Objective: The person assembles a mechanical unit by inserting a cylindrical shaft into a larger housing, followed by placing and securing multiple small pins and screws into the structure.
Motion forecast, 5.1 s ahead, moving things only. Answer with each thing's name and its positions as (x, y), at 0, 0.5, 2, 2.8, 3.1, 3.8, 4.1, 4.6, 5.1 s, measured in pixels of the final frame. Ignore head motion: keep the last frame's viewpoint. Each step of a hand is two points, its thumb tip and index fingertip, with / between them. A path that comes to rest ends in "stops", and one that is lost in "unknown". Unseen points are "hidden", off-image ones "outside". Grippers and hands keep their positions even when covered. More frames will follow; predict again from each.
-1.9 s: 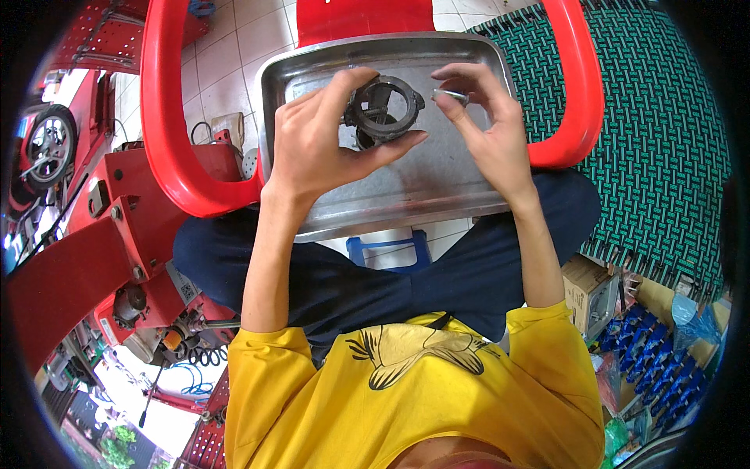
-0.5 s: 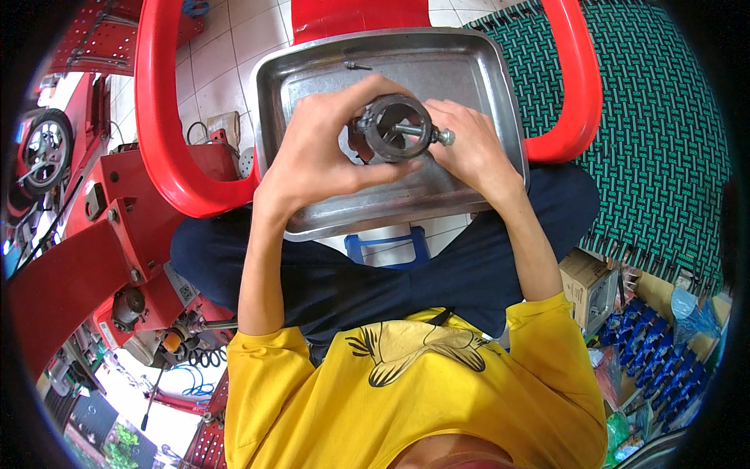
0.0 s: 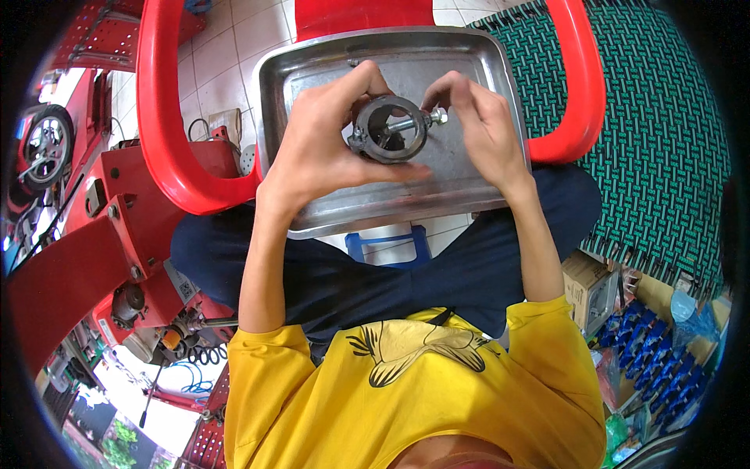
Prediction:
cylindrical metal cage housing: (389, 129) (389, 127) (383, 135) (385, 144) (381, 130) (380, 111) stops
silver hex bolt: (418, 121) (413, 120) (414, 129) (420, 132) (412, 118) (414, 106) stops
left hand: (408, 168)/(383, 111) (412, 168)/(386, 109) (403, 173)/(384, 116) (416, 170)/(394, 122) (410, 158)/(396, 107) (409, 147)/(402, 96) (406, 145)/(399, 94) (411, 150)/(400, 95) (410, 150)/(399, 93)
right hand: (435, 89)/(430, 104) (427, 116)/(427, 117) (431, 130)/(438, 111) (422, 147)/(437, 113) (425, 115)/(431, 105) (440, 101)/(450, 89) (433, 105)/(441, 91) (428, 109)/(436, 83) (425, 112)/(435, 87)

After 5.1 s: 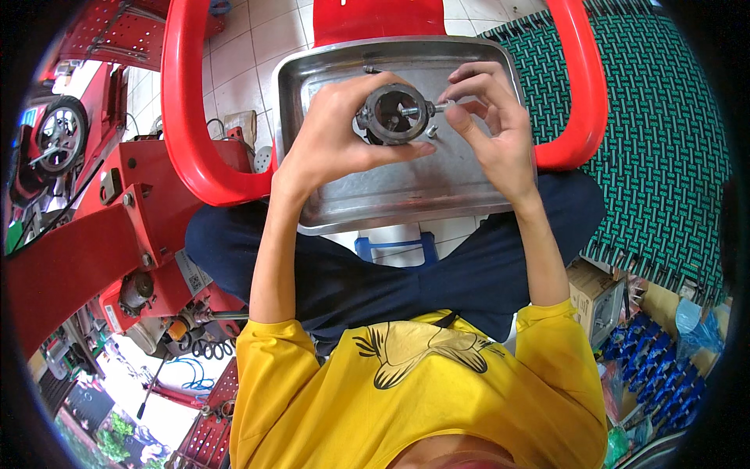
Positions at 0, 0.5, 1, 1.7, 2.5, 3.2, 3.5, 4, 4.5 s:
silver hex bolt: (429, 109) (426, 103) (431, 109) (437, 111) (440, 119) (440, 115) stops
right hand: (436, 116)/(445, 93) (449, 107)/(454, 89) (438, 113)/(446, 95) (436, 111)/(440, 97) (443, 108)/(440, 120) (444, 112)/(442, 110) (446, 109)/(443, 105) stops

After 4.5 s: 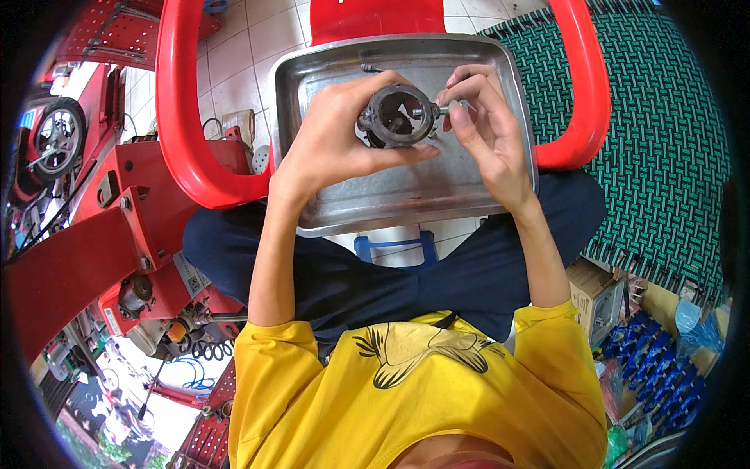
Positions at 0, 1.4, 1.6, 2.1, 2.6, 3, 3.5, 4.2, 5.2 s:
right hand: (452, 107)/(444, 105) (483, 87)/(451, 96) (461, 96)/(441, 114) (448, 102)/(440, 106) (440, 109)/(440, 105) (446, 113)/(447, 107) (444, 114)/(447, 106) (443, 106)/(444, 103) (440, 108)/(443, 108)

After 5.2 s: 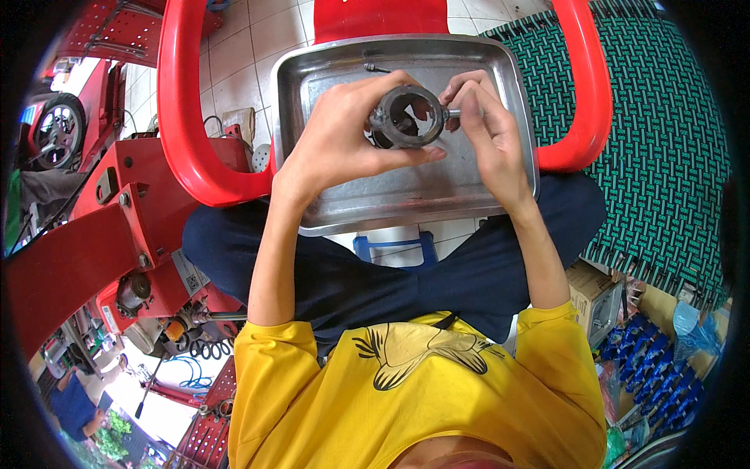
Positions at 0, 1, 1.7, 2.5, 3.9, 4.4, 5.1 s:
cylindrical metal cage housing: (409, 117) (409, 118) (409, 116) (410, 116) (416, 119) (437, 129) (432, 117)
silver hex bolt: (456, 114) (460, 115) (462, 112) (466, 109) (469, 114) (471, 93) (468, 82)
left hand: (427, 154)/(420, 100) (428, 154)/(421, 100) (427, 154)/(421, 99) (429, 153)/(421, 99) (430, 153)/(424, 101) (458, 149)/(429, 113) (458, 143)/(429, 104)
right hand: (445, 108)/(447, 109) (451, 104)/(449, 115) (446, 107)/(445, 107) (449, 106)/(453, 111) (458, 100)/(454, 110) (470, 92)/(449, 93) (464, 89)/(454, 64)

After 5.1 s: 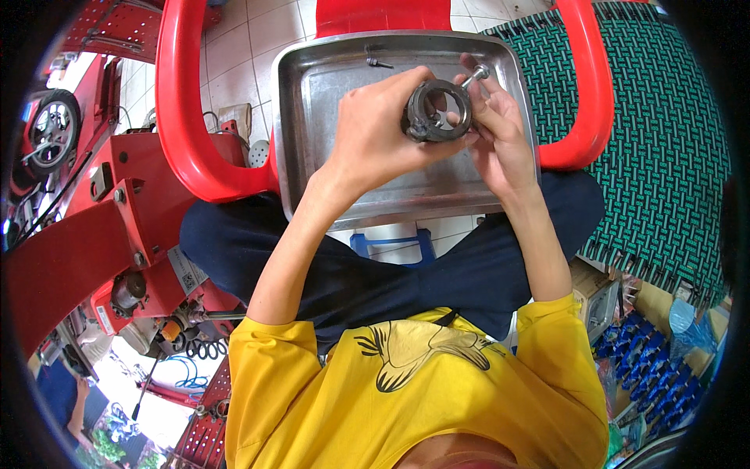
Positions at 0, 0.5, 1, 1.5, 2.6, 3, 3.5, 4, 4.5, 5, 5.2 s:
cylindrical metal cage housing: (437, 113) (434, 103) (417, 105) (400, 101) (406, 106) (408, 107) (414, 107) (415, 107) (416, 109) (415, 106) (409, 103)
silver hex bolt: (473, 79) (475, 73) (477, 90) (468, 93) (479, 100) (479, 103) (484, 104) (485, 105) (486, 107) (482, 96) (468, 93)
left hand: (463, 139)/(434, 100) (455, 132)/(431, 85) (438, 141)/(425, 86) (426, 143)/(415, 77) (428, 146)/(418, 86) stops
right hand: (470, 85)/(459, 61) (478, 81)/(469, 56) (461, 89)/(454, 92) (449, 97)/(445, 93) (453, 101)/(453, 98) (452, 103)/(453, 102) (452, 102)/(457, 107) (453, 101)/(459, 109) (452, 99)/(456, 110) (464, 94)/(468, 90) (463, 88)/(461, 79)

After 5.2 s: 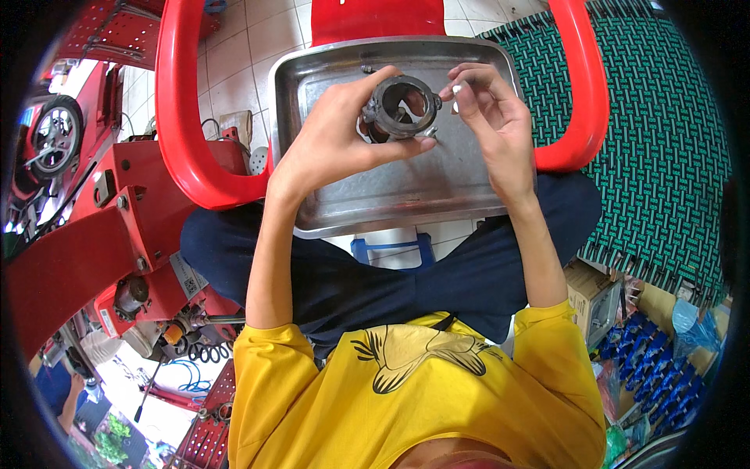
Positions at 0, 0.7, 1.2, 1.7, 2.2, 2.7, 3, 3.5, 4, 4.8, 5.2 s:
cylindrical metal cage housing: (401, 109) (368, 88) (317, 80) (316, 77) (340, 81) (346, 87) (337, 89) (337, 94) (332, 95) stops
silver hex bolt: (456, 98) (450, 111) (441, 123) (450, 129) (437, 107) (420, 80) (408, 62) stops
long threaded screw shaft: hidden (382, 136) (362, 149) (357, 154) (399, 149) (405, 156) (397, 161) (394, 173) (390, 172) stops
left hand: (424, 151)/(409, 92) (410, 104)/(383, 67) (294, 38)/(328, 41) (256, 45)/(345, 44) (272, 53)/(361, 54) (295, 46)/(368, 48) (257, 58)/(366, 53) (246, 65)/(356, 54) (251, 61)/(354, 53) (239, 58)/(368, 58) (229, 65)/(367, 54)
right hand: (453, 93)/(452, 84) (443, 114)/(458, 106) (441, 127)/(452, 114) (449, 129)/(455, 112) (404, 125)/(389, 125) (388, 143)/(390, 124) (378, 147)/(375, 147) (372, 154)/(364, 155) (371, 151)/(363, 147) stops

